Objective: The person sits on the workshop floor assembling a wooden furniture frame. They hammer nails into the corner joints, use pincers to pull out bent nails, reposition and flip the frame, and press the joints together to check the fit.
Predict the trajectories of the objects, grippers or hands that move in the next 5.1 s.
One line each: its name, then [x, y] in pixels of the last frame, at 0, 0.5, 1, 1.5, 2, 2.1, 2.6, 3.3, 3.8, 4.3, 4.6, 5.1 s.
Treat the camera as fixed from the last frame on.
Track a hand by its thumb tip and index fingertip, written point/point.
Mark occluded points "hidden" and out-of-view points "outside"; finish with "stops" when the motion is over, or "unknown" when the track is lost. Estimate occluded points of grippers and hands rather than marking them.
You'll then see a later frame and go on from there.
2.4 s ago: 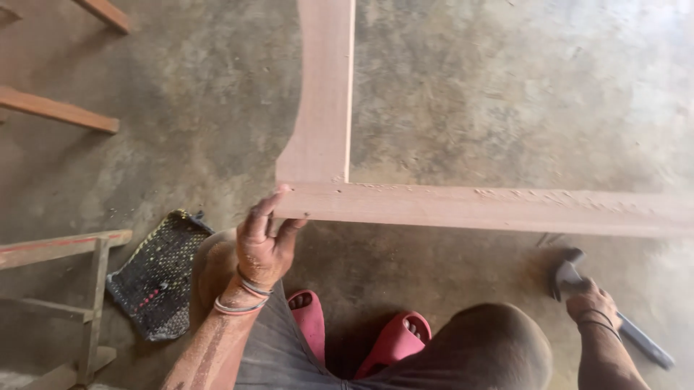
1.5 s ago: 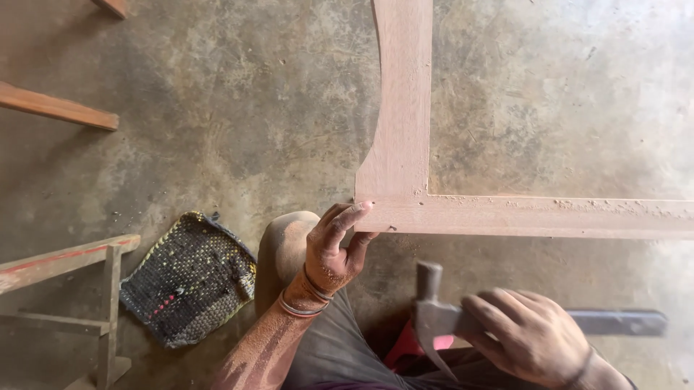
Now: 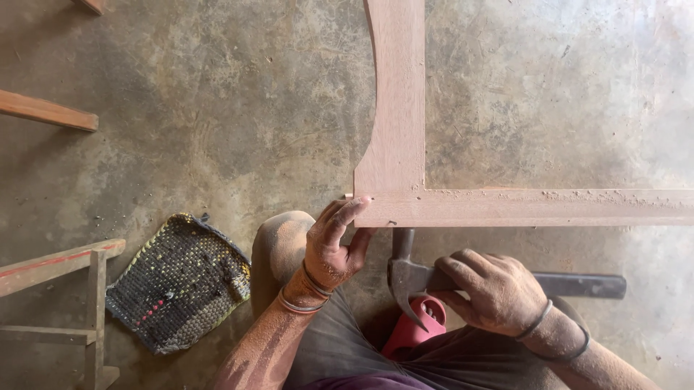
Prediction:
claw hammer with dark handle: [499, 282] [490, 288] [491, 276] [488, 295] [513, 319] [534, 323] [568, 308] [523, 297] [511, 287] [532, 282] [473, 257] [453, 261]
pale wooden furniture frame: [453, 208] [453, 207] [452, 206] [451, 205] [451, 203] [452, 203] [452, 200] [449, 202] [445, 204] [447, 201] stops
left hand: [372, 225]/[364, 196] [375, 224]/[365, 195] [373, 223]/[365, 194] [376, 223]/[365, 192] [371, 222]/[358, 187] [365, 221]/[355, 188] [382, 224]/[361, 186] [383, 221]/[365, 183] [375, 223]/[360, 186] [381, 223]/[354, 184] [393, 219]/[349, 178] [391, 221]/[337, 179]
right hand: [438, 298]/[438, 265] [439, 307]/[434, 276] [438, 294]/[438, 261] [440, 314]/[440, 279] [503, 336]/[514, 306] [524, 331]/[535, 313] [554, 332]/[553, 307] [445, 312]/[445, 282] [451, 305]/[446, 269] [458, 291]/[455, 259] [432, 254]/[426, 250] [411, 266]/[418, 251]

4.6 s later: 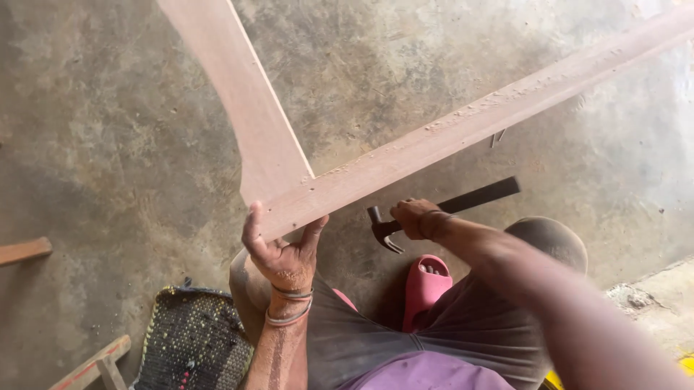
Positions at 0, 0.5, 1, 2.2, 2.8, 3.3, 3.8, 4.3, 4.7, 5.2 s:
claw hammer with dark handle: [442, 209] [426, 221] stops
pale wooden furniture frame: [358, 179] [361, 181] [354, 181] [356, 193] [355, 192] [354, 192] [355, 195] [361, 191] [368, 180] [367, 181]
left hand: [323, 222]/[259, 207] [322, 226]/[247, 214] [323, 221]/[250, 209] [330, 227]/[261, 216] [326, 229]/[259, 216] [327, 228]/[263, 214] [311, 235]/[259, 216] [297, 236]/[248, 219] [290, 235]/[257, 220] [287, 236]/[259, 222]
right hand: [405, 224]/[399, 222] [367, 255]/[368, 237] [392, 189]/[376, 158] [391, 204]/[374, 169] [389, 202]/[373, 167] [387, 201]/[376, 168] [387, 208]/[367, 163] [424, 188]/[411, 132] [496, 146]/[502, 84] [411, 268]/[407, 253]

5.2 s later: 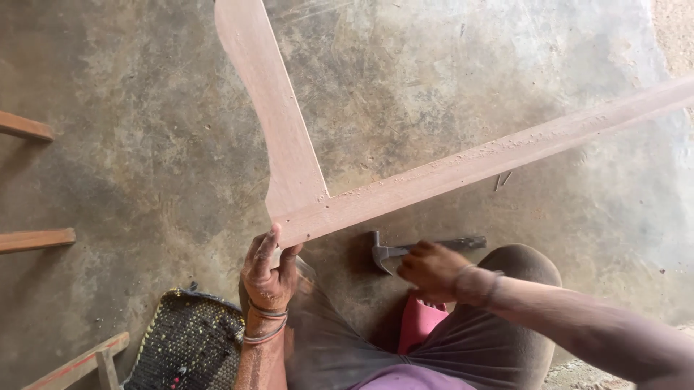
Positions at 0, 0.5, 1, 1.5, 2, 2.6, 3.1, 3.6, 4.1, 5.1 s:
claw hammer with dark handle: [427, 246] [428, 246] [439, 246] [428, 259] [398, 255] [399, 247] [512, 273] [591, 278] [548, 242] [400, 234]
pale wooden furniture frame: [374, 199] [368, 200] [366, 203] [364, 203] [364, 207] [369, 202] [366, 208] [369, 207] [367, 209] [392, 204]
right hand: [408, 290]/[405, 274] [414, 241]/[413, 238] [418, 255]/[415, 247] [436, 304]/[424, 264] [403, 291]/[396, 260] [401, 286]/[399, 256] [430, 299]/[425, 281] [440, 291]/[439, 268] [474, 296]/[485, 273] [395, 277]/[397, 245]

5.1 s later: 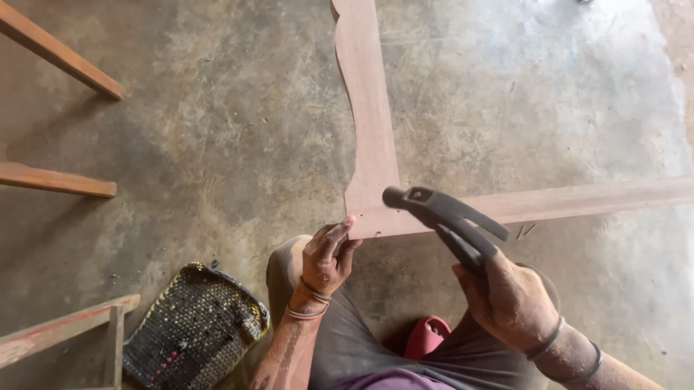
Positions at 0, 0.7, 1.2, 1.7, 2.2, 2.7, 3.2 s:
claw hammer with dark handle: [458, 241] [452, 278] [553, 280] [488, 260] [470, 242] [454, 248] [444, 260]
pale wooden furniture frame: [461, 210] [440, 215] [438, 214] [459, 204] [477, 205] [472, 213] [444, 212]
left hand: [359, 234]/[351, 213] [379, 238]/[377, 224] stops
right hand: [457, 274]/[466, 245] [463, 308]/[462, 281] [523, 316]/[514, 291] [483, 299]/[487, 260] [467, 281]/[480, 273] [458, 284]/[475, 277] [451, 293]/[465, 282]

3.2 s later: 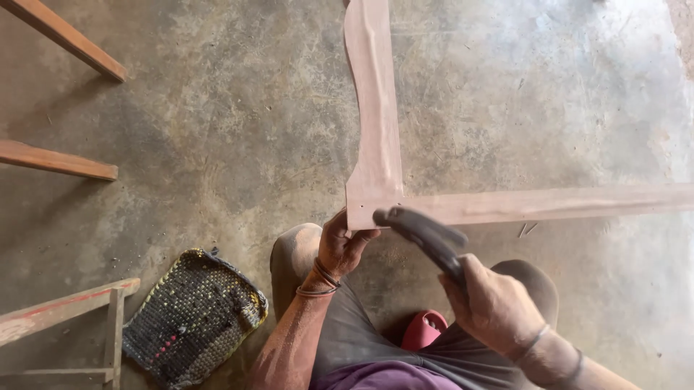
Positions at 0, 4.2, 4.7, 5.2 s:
claw hammer with dark handle: [442, 256] [509, 338] [537, 376] outside
pale wooden furniture frame: [445, 208] [409, 212] [409, 212] outside
right hand: [447, 288]/[463, 279] [505, 326]/[524, 335] [535, 354]/[526, 362] outside

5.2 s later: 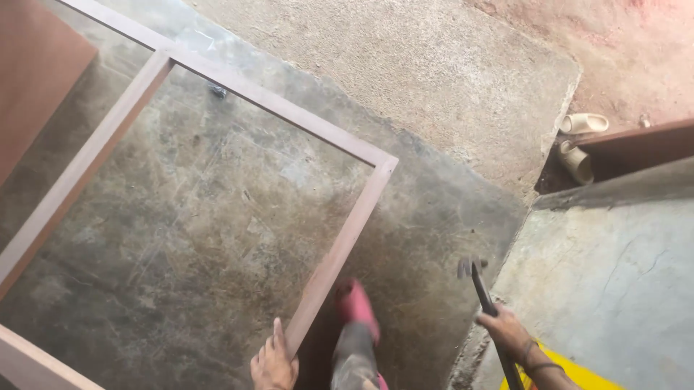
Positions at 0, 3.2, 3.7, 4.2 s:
claw hammer with dark handle: [493, 323] outside outside outside
pale wooden furniture frame: [173, 163] [37, 117] [30, 124] [23, 127]
right hand: [484, 326]/[477, 320] outside outside outside

